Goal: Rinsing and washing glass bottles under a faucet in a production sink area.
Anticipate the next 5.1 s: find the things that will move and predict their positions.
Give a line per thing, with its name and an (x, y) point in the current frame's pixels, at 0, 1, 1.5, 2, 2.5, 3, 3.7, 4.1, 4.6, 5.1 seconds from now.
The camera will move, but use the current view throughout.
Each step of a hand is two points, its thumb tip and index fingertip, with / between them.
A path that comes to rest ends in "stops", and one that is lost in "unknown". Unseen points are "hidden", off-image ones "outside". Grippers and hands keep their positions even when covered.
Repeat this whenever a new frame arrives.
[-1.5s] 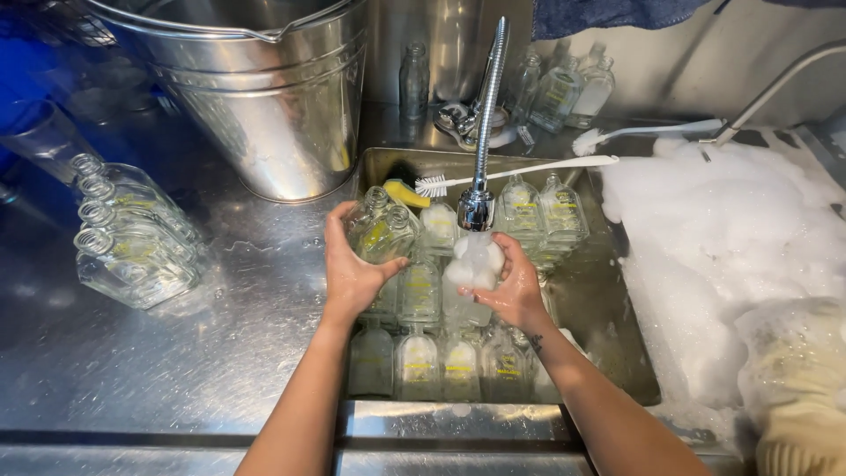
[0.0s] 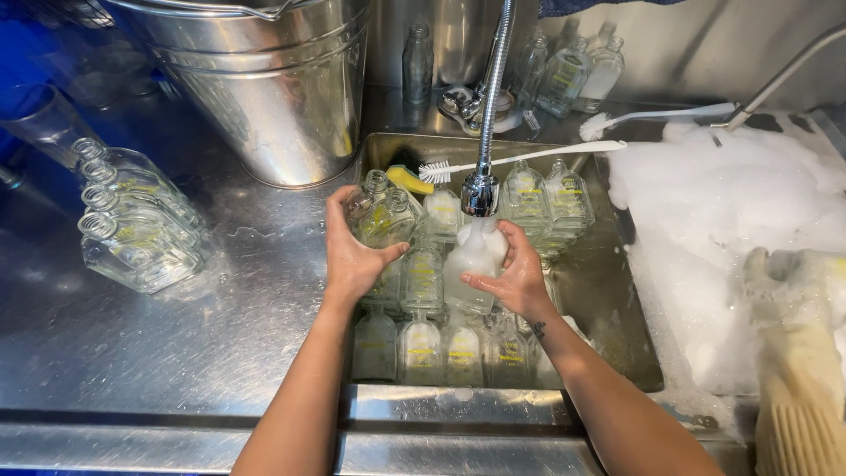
pair of clear glass flask bottles with yellow print: (382, 216) (372, 212) (374, 211) (375, 212) (376, 213) (375, 212) (364, 214) (362, 215) (469, 270) (470, 274)
pair of clear glass flask bottles with soap residue: (475, 268) (469, 287) (468, 286) (469, 286) (469, 286) (469, 286) (464, 254) (446, 268) (582, 262) (581, 240)
left hand: (407, 245)/(355, 184) (400, 239)/(342, 184) (401, 241)/(346, 185) (401, 242)/(346, 185) (401, 245)/(347, 189) (402, 244)/(347, 187) (394, 236)/(330, 184) (385, 227)/(316, 179) (490, 308)/(464, 229) (481, 316)/(465, 237)
right hand: (465, 283)/(497, 228) (464, 303)/(479, 247) (459, 304)/(476, 244) (458, 301)/(475, 240) (461, 302)/(476, 242) (460, 300)/(477, 240) (492, 213)/(462, 223) (458, 232)/(434, 243) (621, 240)/(583, 239) (618, 231)/(581, 235)

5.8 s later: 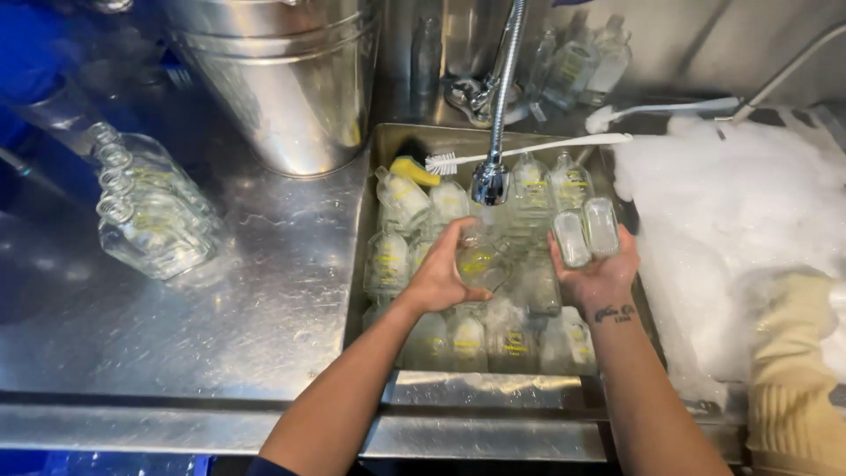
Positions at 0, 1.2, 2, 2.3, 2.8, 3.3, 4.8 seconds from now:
pair of clear glass flask bottles with soap residue: (586, 234) (584, 245) (583, 243) (586, 242) (582, 236) (570, 234) (562, 238)
left hand: (493, 299)/(478, 221) (502, 302)/(480, 230) (495, 303)/(473, 234) (494, 302)/(472, 235) (495, 300)/(472, 229) (494, 300)/(475, 231) (487, 293)/(457, 228)
right hand: (619, 228)/(584, 225) (610, 227)/(566, 223) (620, 246)/(578, 240) (622, 242)/(579, 235) (618, 237)/(576, 235) (606, 243)/(569, 244) (599, 237)/(564, 238)

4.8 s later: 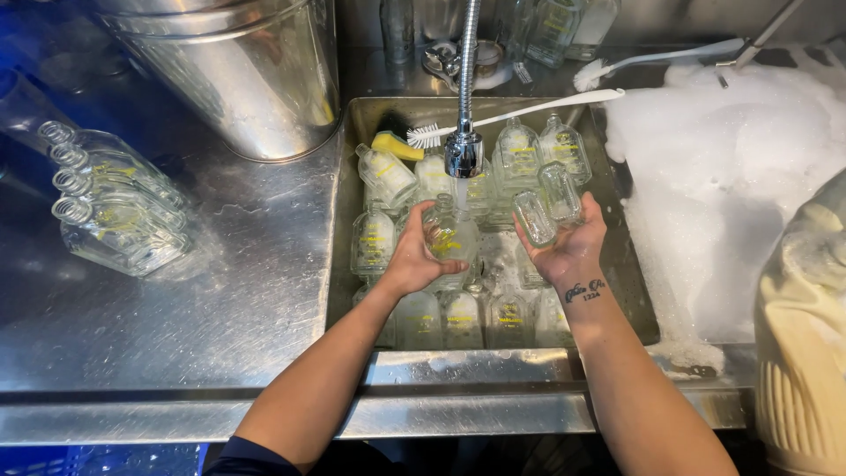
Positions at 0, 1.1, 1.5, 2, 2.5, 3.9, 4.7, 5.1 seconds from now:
pair of clear glass flask bottles with yellow print: (449, 238) (449, 237) (450, 236) (450, 239) (447, 235) (397, 196) (395, 155) (397, 148)
pair of clear glass flask bottles with soap residue: (547, 206) (544, 206) (543, 206) (544, 206) (551, 206) (467, 245) (459, 247) (463, 251)
left hand: (468, 269)/(436, 204) (468, 266)/(432, 203) (468, 268)/(434, 204) (467, 269)/(435, 205) (467, 251)/(425, 198) (378, 239)/(436, 214) (388, 196)/(445, 200) (390, 196)/(446, 200)
right hand: (585, 203)/(550, 206) (586, 202)/(548, 206) (588, 192)/(545, 200) (588, 193)/(550, 207) (592, 194)/(553, 194) (462, 279)/(466, 209) (461, 282)/(457, 214) (461, 284)/(458, 217)

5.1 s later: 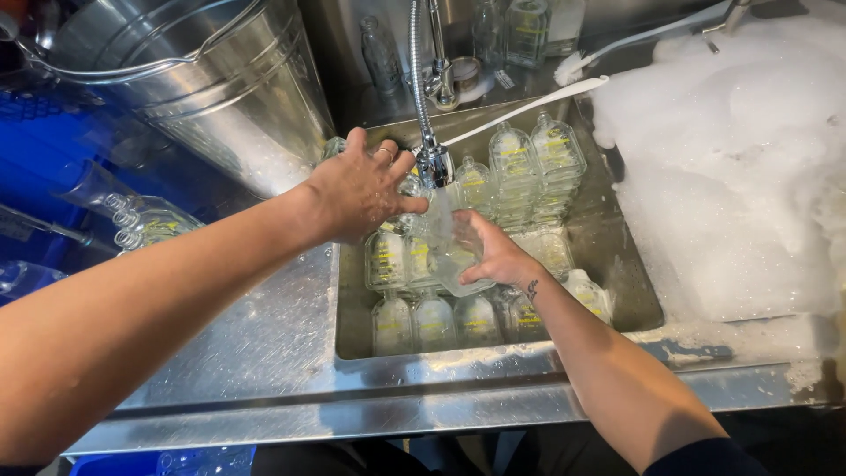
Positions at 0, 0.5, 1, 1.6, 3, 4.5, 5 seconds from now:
pair of clear glass flask bottles with yellow print: (364, 167) (365, 166) (355, 160) (348, 153) (342, 158) (198, 315) (185, 306)
left hand: (362, 209)/(418, 206) (365, 207)/(418, 206) (371, 200)/(420, 201) (382, 197)/(425, 203) (388, 199)/(416, 209) (223, 325)/(146, 282) (270, 277)/(224, 269)
right hand: (460, 284)/(450, 221) (460, 285)/(450, 219) (460, 282)/(453, 218) (459, 283)/(452, 219) (459, 280)/(454, 219) (473, 260)/(475, 204) (464, 257)/(478, 199)

